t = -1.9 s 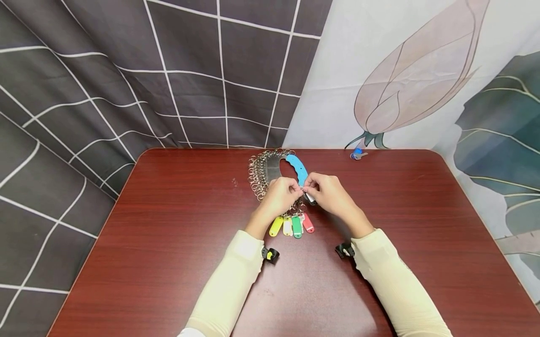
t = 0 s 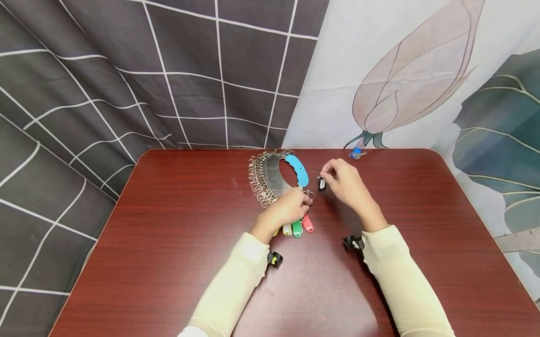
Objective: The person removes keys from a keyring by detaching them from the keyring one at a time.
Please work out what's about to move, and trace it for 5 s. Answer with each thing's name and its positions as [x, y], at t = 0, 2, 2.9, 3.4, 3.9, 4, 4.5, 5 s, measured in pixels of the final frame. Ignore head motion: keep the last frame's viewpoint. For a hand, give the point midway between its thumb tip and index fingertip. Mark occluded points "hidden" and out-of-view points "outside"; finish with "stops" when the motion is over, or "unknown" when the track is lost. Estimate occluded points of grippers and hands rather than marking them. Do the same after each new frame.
key with black tag: [322, 184] hidden hidden [362, 165] stops
left hand: [314, 208] [255, 205] [267, 210] [274, 209] [280, 210] [281, 209] [287, 209] [300, 204]

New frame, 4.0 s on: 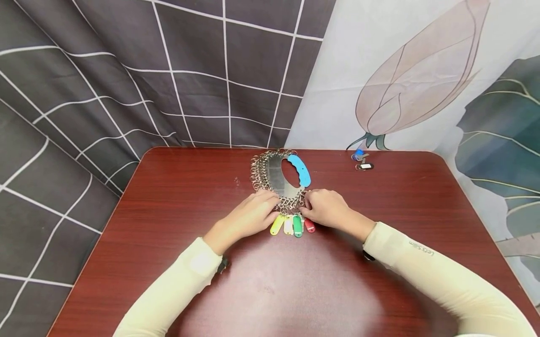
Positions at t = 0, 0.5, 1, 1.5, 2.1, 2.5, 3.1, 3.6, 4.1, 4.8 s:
key with red tag: [309, 225] [315, 224] [314, 217] [310, 212] [308, 203] [308, 200] [309, 204] [312, 203] [311, 203] [306, 202]
left hand: [283, 208] [289, 208] [302, 203] [309, 202] stops
right hand: [311, 212] [317, 209] [318, 204] [313, 197] stops

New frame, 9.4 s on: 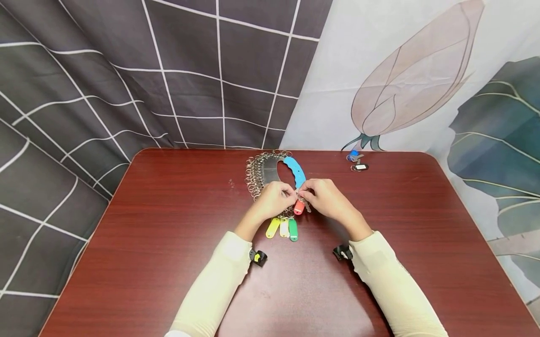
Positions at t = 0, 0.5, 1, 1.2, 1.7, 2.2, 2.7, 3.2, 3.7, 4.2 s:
key with red tag: [300, 207] [301, 206] [301, 206] [300, 208] [302, 205] [309, 191] [317, 187] [330, 180] [361, 168] [384, 168]
left hand: [300, 200] [301, 199] [299, 203] [299, 201] [299, 201] [303, 207] [307, 211] [307, 205] [283, 194] [256, 197]
right hand: [303, 195] [303, 194] [304, 193] [303, 194] [306, 192] [319, 184] [326, 179] [342, 172] [373, 159] [397, 161]

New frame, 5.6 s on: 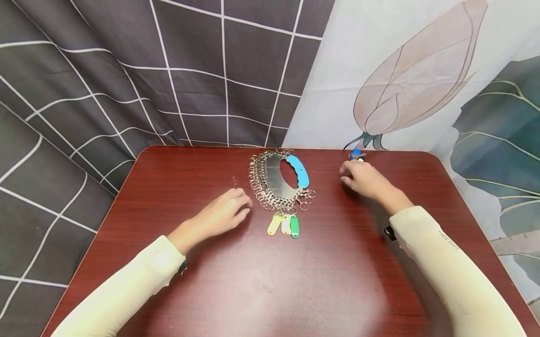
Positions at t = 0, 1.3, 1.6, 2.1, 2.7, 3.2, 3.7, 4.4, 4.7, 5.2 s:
key with green tag: [294, 227] [299, 224] [299, 220] [301, 214] [301, 205] stops
left hand: [252, 210] [289, 212] [296, 213] [300, 207] [300, 200] stops
right hand: [347, 176] [305, 212] [305, 207] [306, 200] stops

